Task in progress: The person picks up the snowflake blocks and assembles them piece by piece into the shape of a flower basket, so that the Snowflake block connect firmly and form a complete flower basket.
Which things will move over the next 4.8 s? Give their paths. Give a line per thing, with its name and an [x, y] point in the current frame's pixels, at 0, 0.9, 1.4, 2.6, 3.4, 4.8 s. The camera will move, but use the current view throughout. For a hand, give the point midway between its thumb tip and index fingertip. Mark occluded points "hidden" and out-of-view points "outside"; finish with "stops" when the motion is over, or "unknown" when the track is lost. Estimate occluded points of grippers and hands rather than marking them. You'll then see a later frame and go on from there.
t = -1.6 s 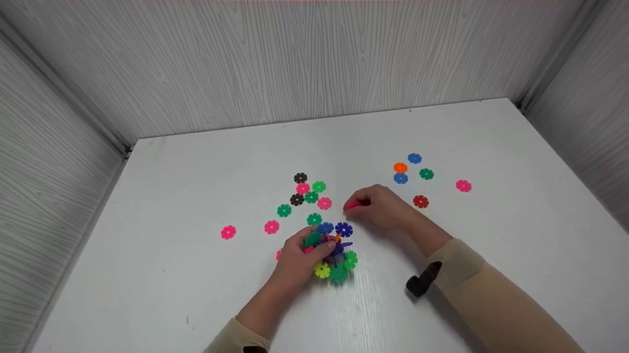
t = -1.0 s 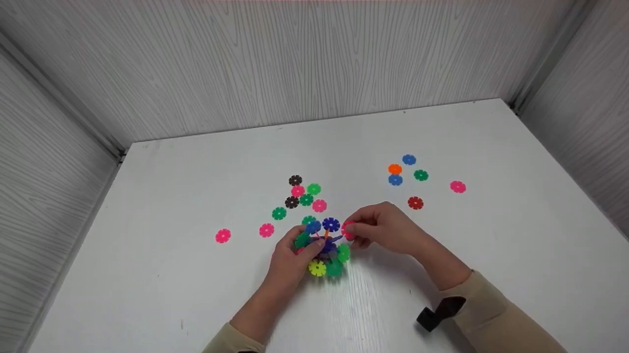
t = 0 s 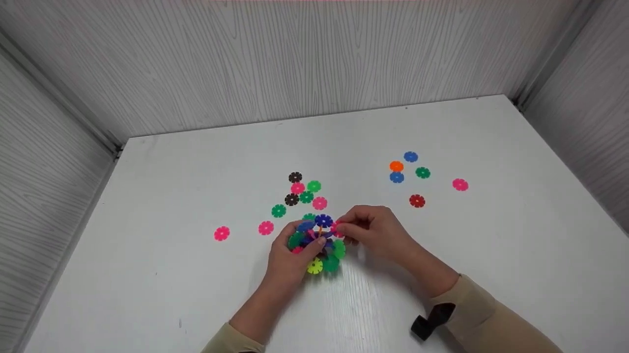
multicolored snowflake block assembly: [317, 243] [327, 225] [327, 221] [325, 240] [328, 250] [331, 257]
pink snowflake block: [337, 229] [348, 213] [350, 212] [346, 226] [352, 238] [354, 247]
pink snowflake block: [319, 203] [319, 203] [319, 203] [319, 203] [319, 203] [354, 211]
left hand: [312, 225] [312, 220] [310, 219] [313, 216] [322, 226] [326, 231]
right hand: [333, 223] [346, 206] [348, 205] [342, 217] [318, 193] [349, 204]

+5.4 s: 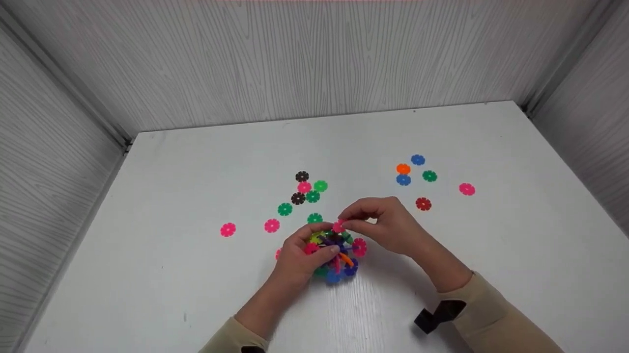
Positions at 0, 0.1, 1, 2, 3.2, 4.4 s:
multicolored snowflake block assembly: [336, 256] [336, 257] [337, 261] [339, 270] [336, 259] [327, 248]
pink snowflake block: [359, 247] [359, 249] [361, 256] [362, 273] [359, 257] [344, 232]
pink snowflake block: [339, 227] [340, 226] [340, 230] [345, 243] [335, 234] [314, 230]
dark green snowflake block: [314, 219] [314, 219] [314, 219] [314, 219] [356, 222] [342, 221]
left hand: [332, 231] [333, 232] [335, 234] [340, 244] [333, 236] [324, 228]
right hand: [337, 218] [337, 217] [334, 221] [328, 208] [350, 215] [337, 214]

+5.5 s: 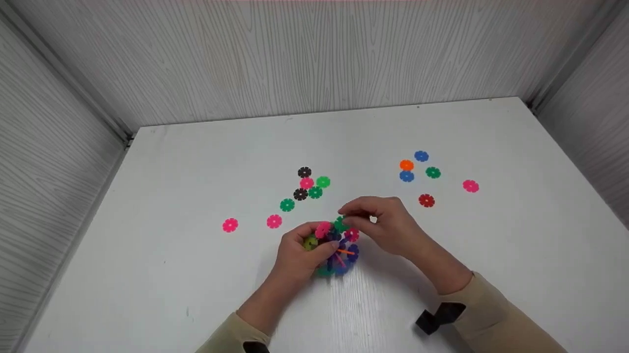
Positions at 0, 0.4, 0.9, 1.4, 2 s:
multicolored snowflake block assembly: [332, 249] [333, 251] [320, 239] [270, 209] [258, 201]
pink snowflake block: [352, 234] [352, 238] [338, 224] [287, 191] [273, 182]
pink snowflake block: [323, 230] [325, 231] [309, 222] [251, 192] [237, 184]
dark green snowflake block: [340, 225] [337, 229] [326, 217] [270, 185] [256, 176]
left hand: [332, 229] [333, 230] [317, 219] [264, 190] [250, 182]
right hand: [337, 214] [336, 220] [340, 201] [307, 228] [301, 233]

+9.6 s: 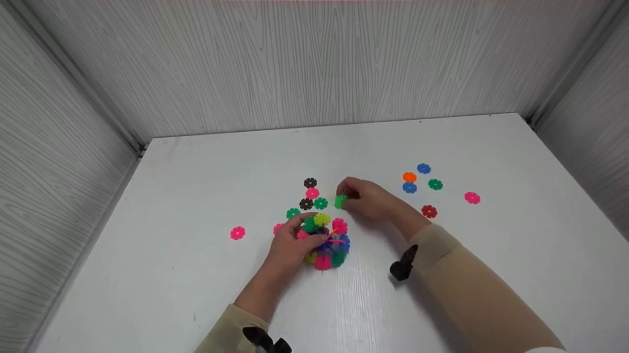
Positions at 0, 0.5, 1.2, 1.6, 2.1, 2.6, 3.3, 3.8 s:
multicolored snowflake block assembly: [324, 242] [326, 236] [327, 227] [329, 235] [332, 235] [334, 236] [333, 239] [327, 231]
dark green snowflake block: [310, 225] [310, 222] [309, 230] [311, 238] hidden hidden hidden hidden
yellow snowflake block: [321, 220] [320, 213] [317, 215] [319, 229] [318, 228] [318, 230] [318, 231] [308, 224]
pink snowflake block: [339, 227] [339, 217] [335, 215] [332, 220] [331, 216] [332, 217] [331, 220] [318, 212]
light green snowflake block: [341, 201] [358, 219] [353, 213] [349, 215] [347, 213] [346, 213] [345, 217] [335, 210]
right hand: [335, 196] [354, 212] [350, 207] [347, 209] [345, 207] [344, 208] [343, 211] [414, 191]

